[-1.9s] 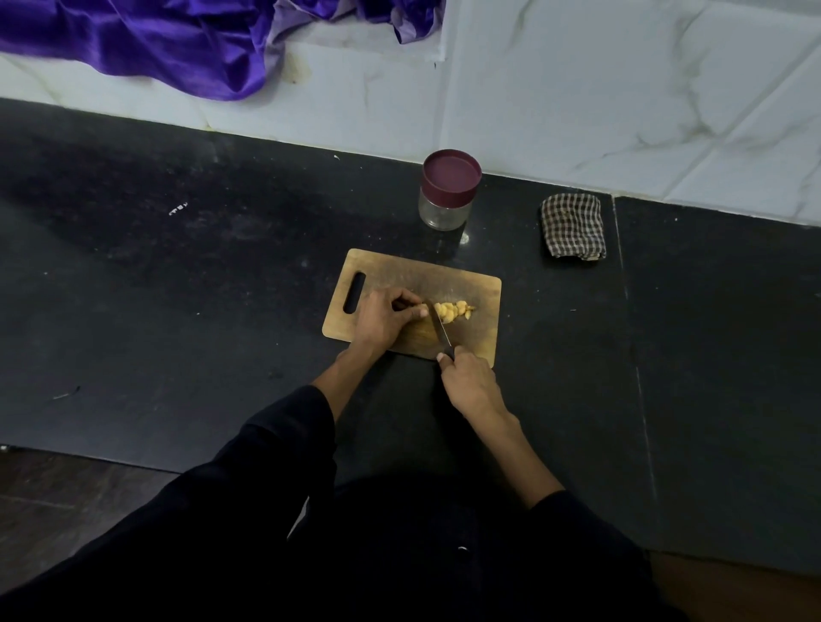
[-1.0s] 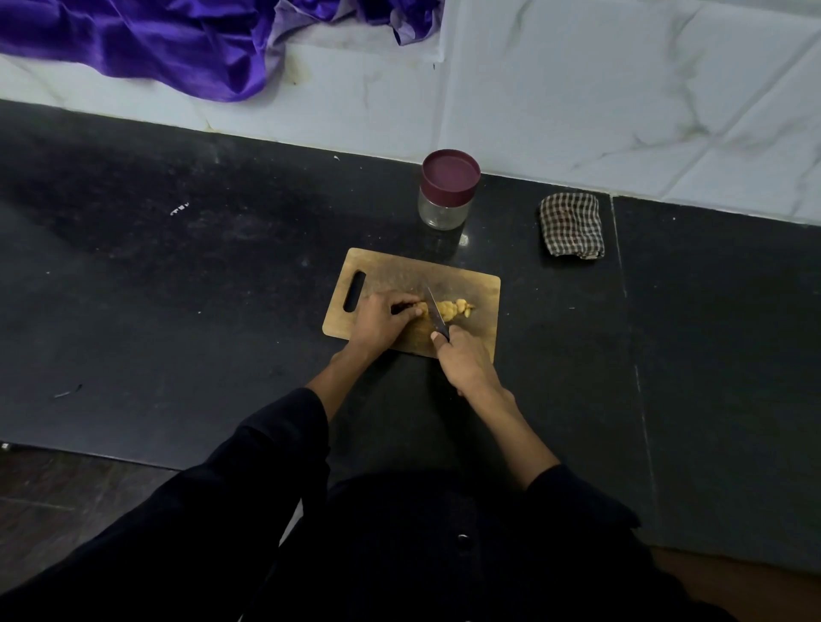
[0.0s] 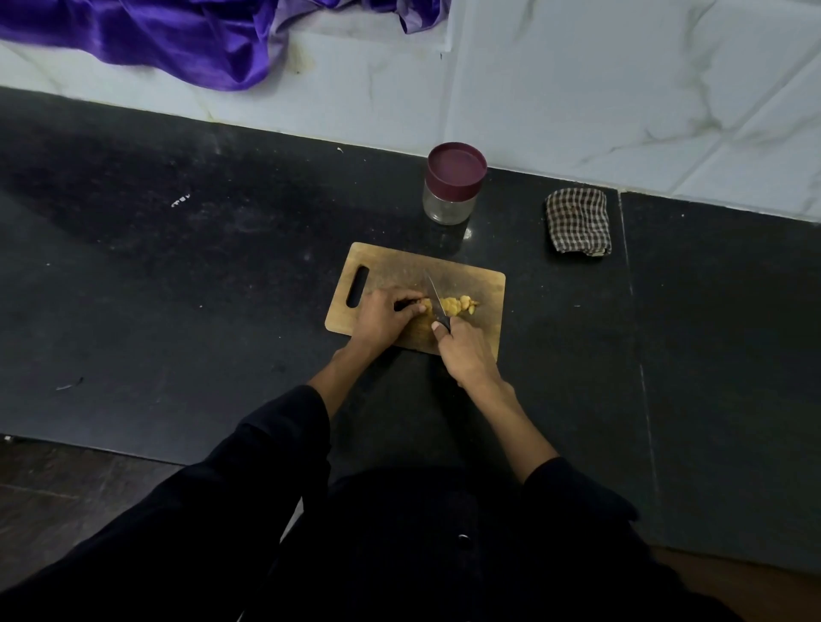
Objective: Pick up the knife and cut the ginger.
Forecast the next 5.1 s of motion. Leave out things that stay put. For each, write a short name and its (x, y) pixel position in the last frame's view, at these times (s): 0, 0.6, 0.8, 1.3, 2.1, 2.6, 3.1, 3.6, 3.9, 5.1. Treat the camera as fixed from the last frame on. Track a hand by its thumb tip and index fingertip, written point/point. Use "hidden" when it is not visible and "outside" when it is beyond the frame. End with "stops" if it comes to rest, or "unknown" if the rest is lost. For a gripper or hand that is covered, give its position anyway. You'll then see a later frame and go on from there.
small kitchen knife: (443, 310) (437, 313) (443, 303) (438, 305) (436, 298) (434, 298) (433, 308) (446, 339) (450, 327) (432, 298)
right hand: (433, 320)/(436, 330) (432, 323)/(438, 331) (435, 315)/(439, 323) (431, 313)/(436, 321) (430, 311)/(436, 317) (430, 310)/(435, 316) (431, 321)/(437, 323) (442, 354)/(448, 361) (445, 340)/(450, 348) (428, 312)/(434, 318)

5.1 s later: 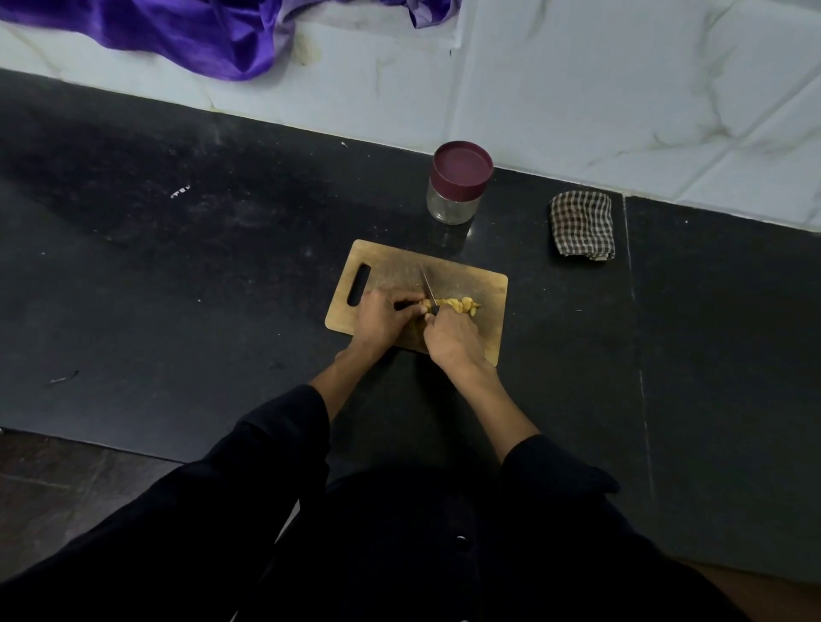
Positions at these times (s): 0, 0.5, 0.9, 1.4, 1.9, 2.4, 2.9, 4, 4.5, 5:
small kitchen knife: (434, 299) (442, 338) (447, 340) (442, 321) (441, 316) (439, 313) (437, 309) (440, 340) (448, 336) (436, 343)
right hand: (429, 313)/(435, 319) (438, 351)/(445, 357) (444, 353)/(447, 363) (437, 330)/(440, 342) (435, 325)/(439, 336) (433, 322)/(437, 333) (432, 318)/(437, 326) (437, 353)/(442, 362) (445, 351)/(449, 361) (434, 358)/(437, 366)

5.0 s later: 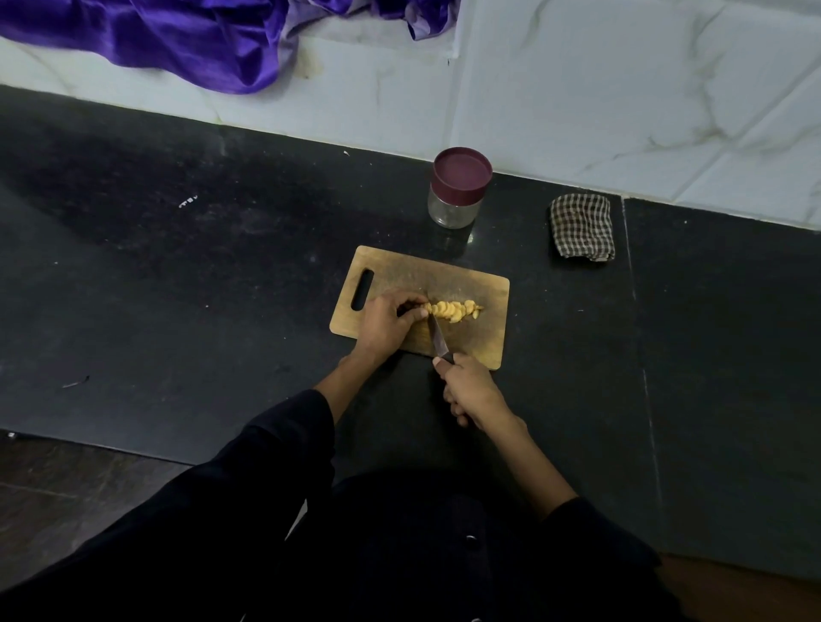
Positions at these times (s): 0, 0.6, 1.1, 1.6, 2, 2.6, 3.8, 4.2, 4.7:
small kitchen knife: (440, 344) (455, 336) (448, 329) (442, 322) (441, 317) (438, 318) (450, 325) (444, 325) (452, 324)
right hand: (438, 359)/(441, 367) (452, 350)/(455, 359) (442, 343)/(444, 349) (437, 335)/(439, 344) (436, 331)/(437, 340) (429, 329)/(434, 339) (442, 336)/(445, 349) (436, 338)/(439, 350) (443, 337)/(446, 348)

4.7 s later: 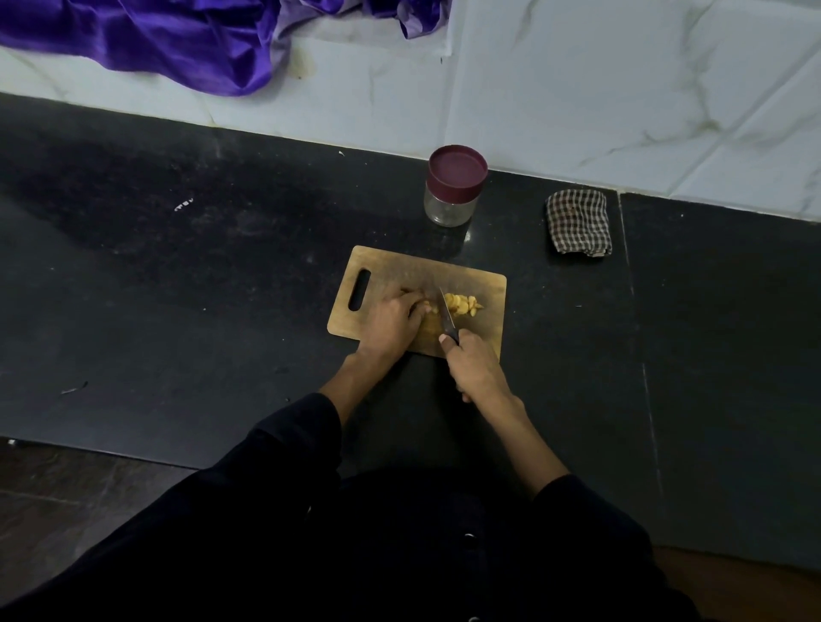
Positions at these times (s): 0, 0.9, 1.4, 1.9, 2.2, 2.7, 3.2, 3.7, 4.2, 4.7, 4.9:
small kitchen knife: (450, 322) (438, 322) (437, 317) (435, 315) (430, 309) (439, 341) (448, 333) (438, 326) (430, 326) (440, 323) (446, 320)
right hand: (441, 335)/(444, 346) (434, 336)/(439, 345) (432, 329)/(436, 339) (432, 327)/(436, 334) (429, 324)/(434, 331) (436, 357)/(443, 365) (439, 343)/(444, 357) (430, 341)/(435, 352) (424, 343)/(431, 350) (435, 337)/(440, 347) (436, 334)/(441, 345)

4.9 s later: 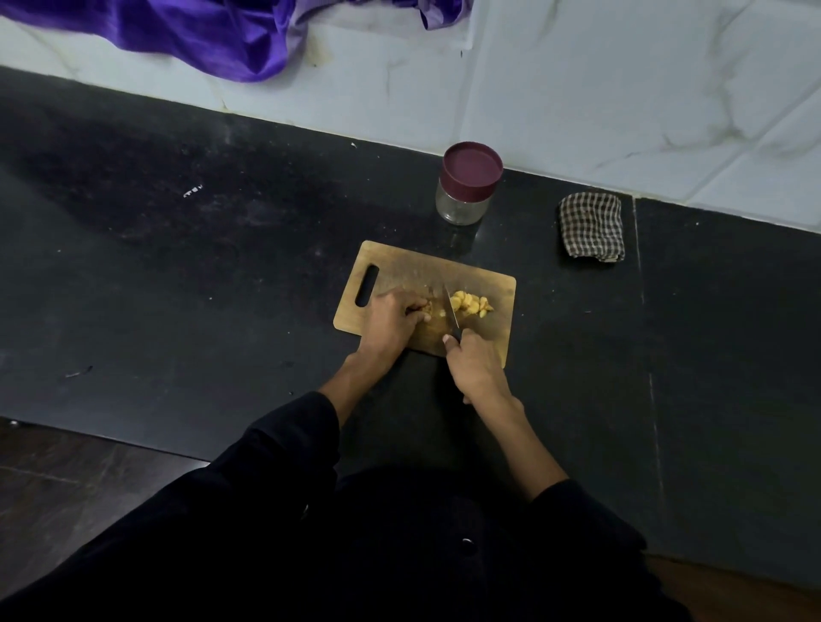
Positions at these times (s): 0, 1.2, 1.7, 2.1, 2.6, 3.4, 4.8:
small kitchen knife: (454, 321) (434, 319) (456, 326) (458, 327) (443, 330) (439, 326) (459, 328)
right hand: (443, 334)/(448, 346) (426, 341)/(433, 345) (449, 339)/(455, 349) (451, 340)/(453, 348) (436, 344)/(442, 353) (429, 342)/(437, 352) (451, 340)/(456, 349)

